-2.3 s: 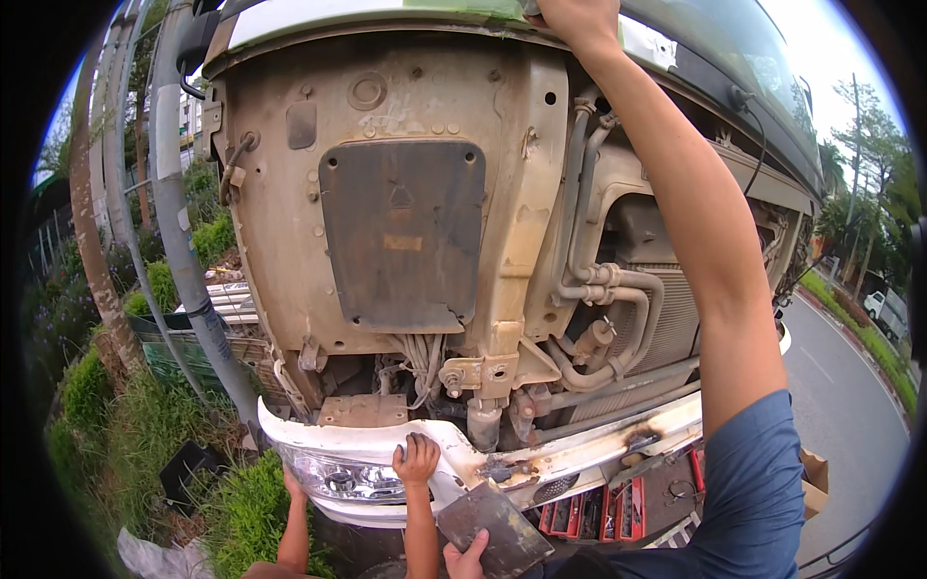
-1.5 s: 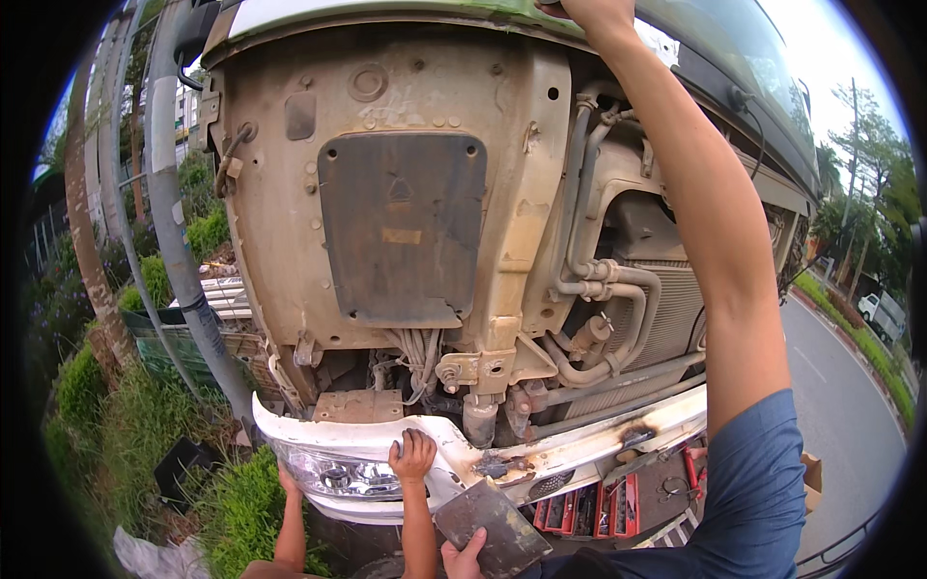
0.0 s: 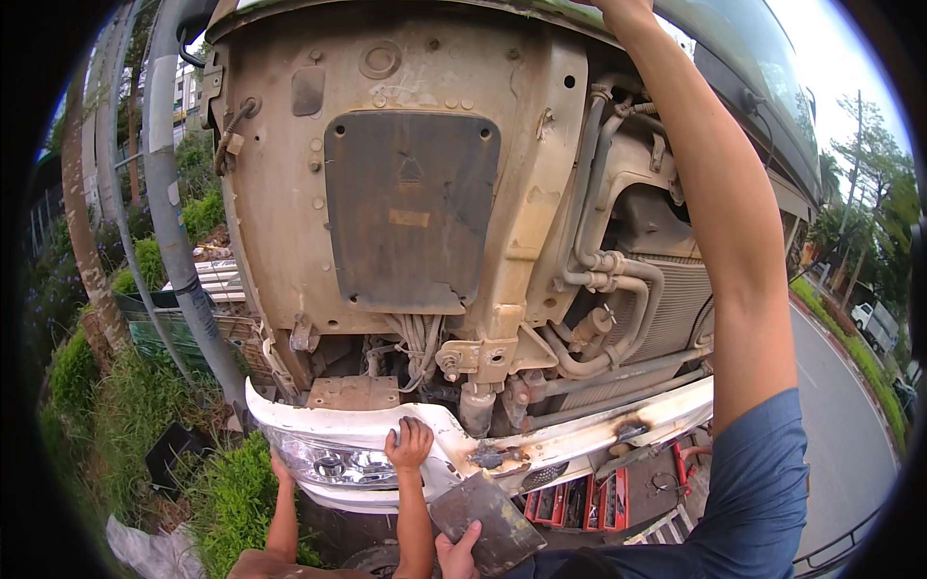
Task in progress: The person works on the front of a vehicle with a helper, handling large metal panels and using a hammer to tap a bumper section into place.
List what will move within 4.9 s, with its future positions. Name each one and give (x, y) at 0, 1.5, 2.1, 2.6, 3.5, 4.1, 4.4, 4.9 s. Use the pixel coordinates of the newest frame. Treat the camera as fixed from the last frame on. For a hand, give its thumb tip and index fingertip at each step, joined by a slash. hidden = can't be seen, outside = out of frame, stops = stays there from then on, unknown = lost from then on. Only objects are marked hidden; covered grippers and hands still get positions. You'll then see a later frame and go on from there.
left hand: (473, 525)/(468, 516) (478, 526)/(470, 515) (484, 523)/(486, 518) unknown

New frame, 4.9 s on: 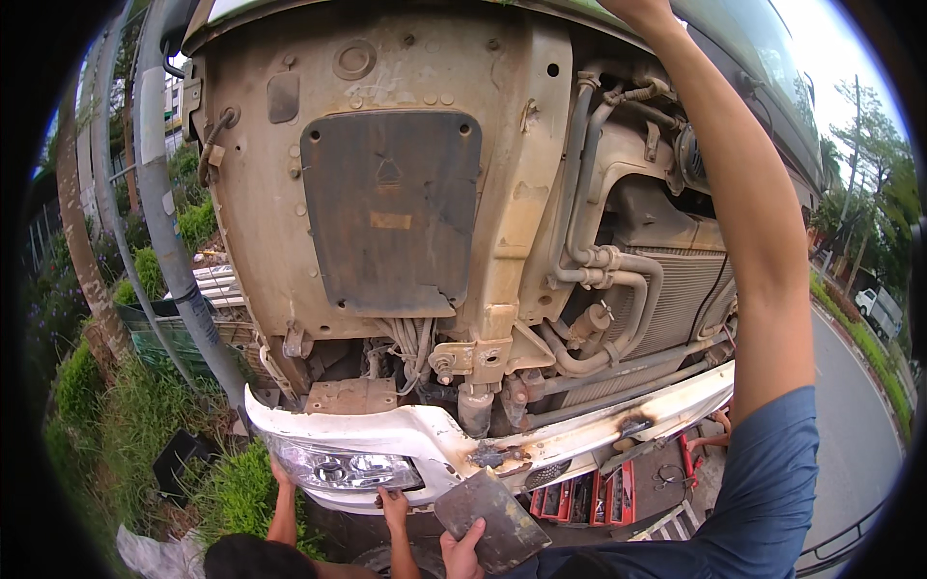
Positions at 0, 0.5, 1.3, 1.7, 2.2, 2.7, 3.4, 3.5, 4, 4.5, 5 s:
paint-stained grey metal plate: (492, 521) (490, 521) (489, 522) (488, 522) (489, 523) (490, 523) (488, 522) (489, 522) (488, 521) (517, 506) (554, 517)
dark metal plate: hidden hidden hidden hidden hidden hidden hidden hidden (696, 229) (541, 487) (571, 492)
left hand: (479, 521)/(478, 512) (476, 522)/(474, 513) (484, 528)/(474, 517) (477, 525)/(470, 515) (476, 524)/(477, 515) (477, 523)/(478, 513) (476, 524)/(466, 515) (476, 524)/(472, 515) (473, 517)/(468, 507) (516, 516)/(502, 503) (555, 525)/(544, 519)

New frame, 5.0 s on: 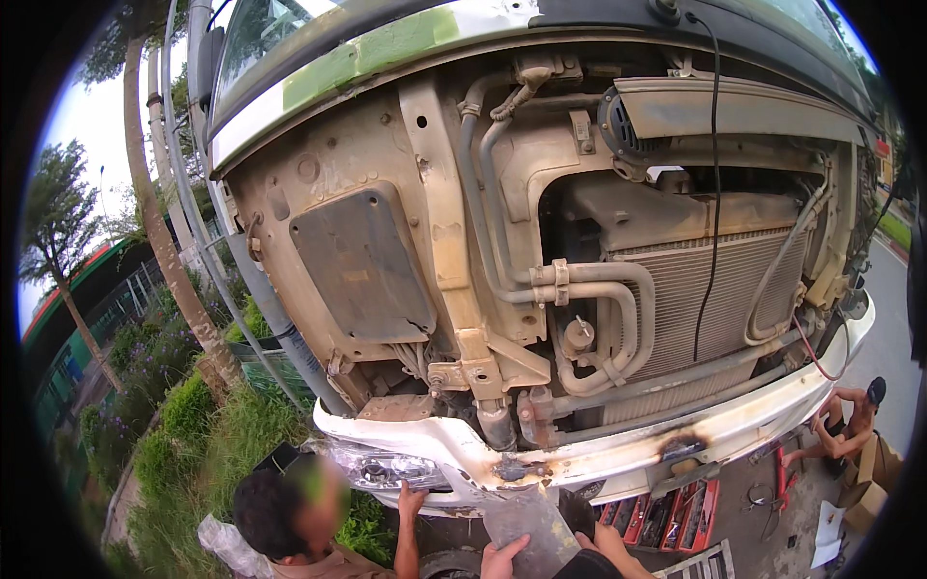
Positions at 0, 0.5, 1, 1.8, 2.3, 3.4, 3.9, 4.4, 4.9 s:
paint-stained grey metal plate: (530, 533) (564, 548) (545, 563) (585, 568) outside outside hidden hidden hidden
dark metal plate: (575, 514) (607, 536) (636, 549) (679, 578) outside hidden hidden hidden hidden
left hand: (524, 539)/(525, 533) (557, 559)/(553, 543) (537, 558)/(533, 547) (586, 561)/(583, 556) (588, 574)/(589, 570) outside unknown
right hand: (575, 537)/(580, 530) (608, 555)/(606, 547) (638, 552)/(629, 550) outside/(678, 578) outside unknown

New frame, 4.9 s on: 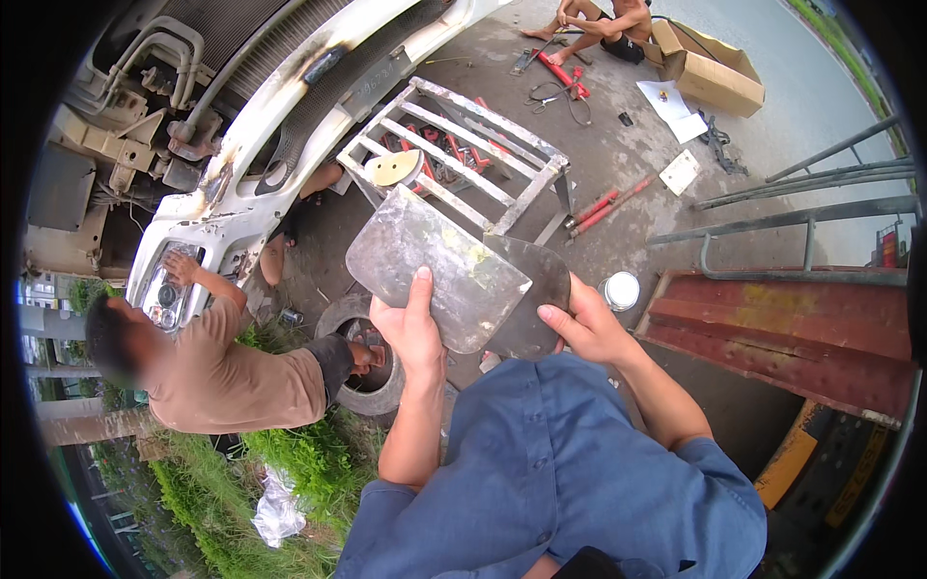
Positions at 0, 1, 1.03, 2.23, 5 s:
paint-stained grey metal plate: (437, 269) (458, 271) (458, 273) (489, 263) (430, 338)
dark metal plate: (533, 294) (574, 306) (573, 305) (599, 278) (471, 291)
left hand: (424, 273)/(408, 256) (451, 276)/(442, 265) (454, 277)/(446, 266) (481, 288)/(472, 266) (421, 349)/(413, 336)
right hand: (543, 307)/(533, 268) (546, 291)/(533, 319) (543, 291)/(529, 318) (610, 276)/(607, 270) unknown

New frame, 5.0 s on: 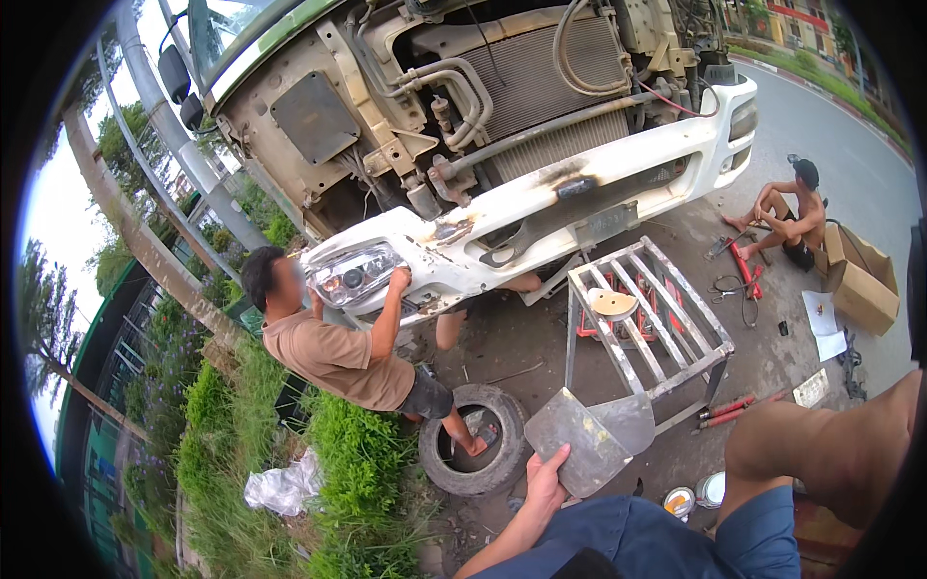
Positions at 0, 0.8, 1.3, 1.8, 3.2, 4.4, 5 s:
paint-stained grey metal plate: (577, 443) (573, 444) (565, 441) (610, 437) (600, 435) (584, 437) (573, 444)
dark metal plate: (626, 421) (623, 424) (612, 415) (662, 421) (657, 423) (642, 422) (623, 429)
left hand: (566, 447)/(563, 436) (564, 449)/(561, 438) (556, 448)/(552, 435) (596, 441)/(598, 429) (589, 440)/(592, 429) (573, 444)/(574, 431) (568, 453)/(569, 437)

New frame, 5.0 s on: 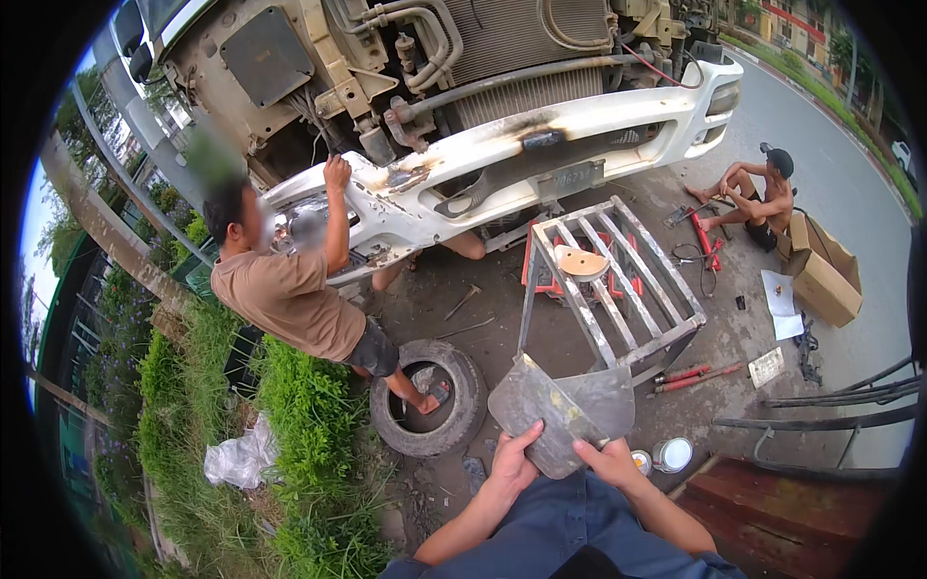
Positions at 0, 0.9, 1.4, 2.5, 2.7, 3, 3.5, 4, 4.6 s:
paint-stained grey metal plate: (545, 415) (431, 488) hidden hidden hidden hidden hidden hidden (437, 422)
dark metal plate: (600, 402) (451, 498) hidden hidden hidden hidden hidden hidden (435, 418)
left hand: (540, 425)/(539, 407) (440, 500)/(433, 504) (394, 392)/(388, 393) (356, 263)/(356, 261) (361, 256)/(363, 255) (359, 256)/(362, 256) (341, 230)/(354, 225) (423, 393)/(422, 391) (429, 433)/(429, 425)
right hand: (575, 444)/(572, 422) (529, 439)/(529, 416) (453, 316)/(451, 300) outside outside outside outside (496, 378)/(493, 374) (494, 401)/(496, 407)

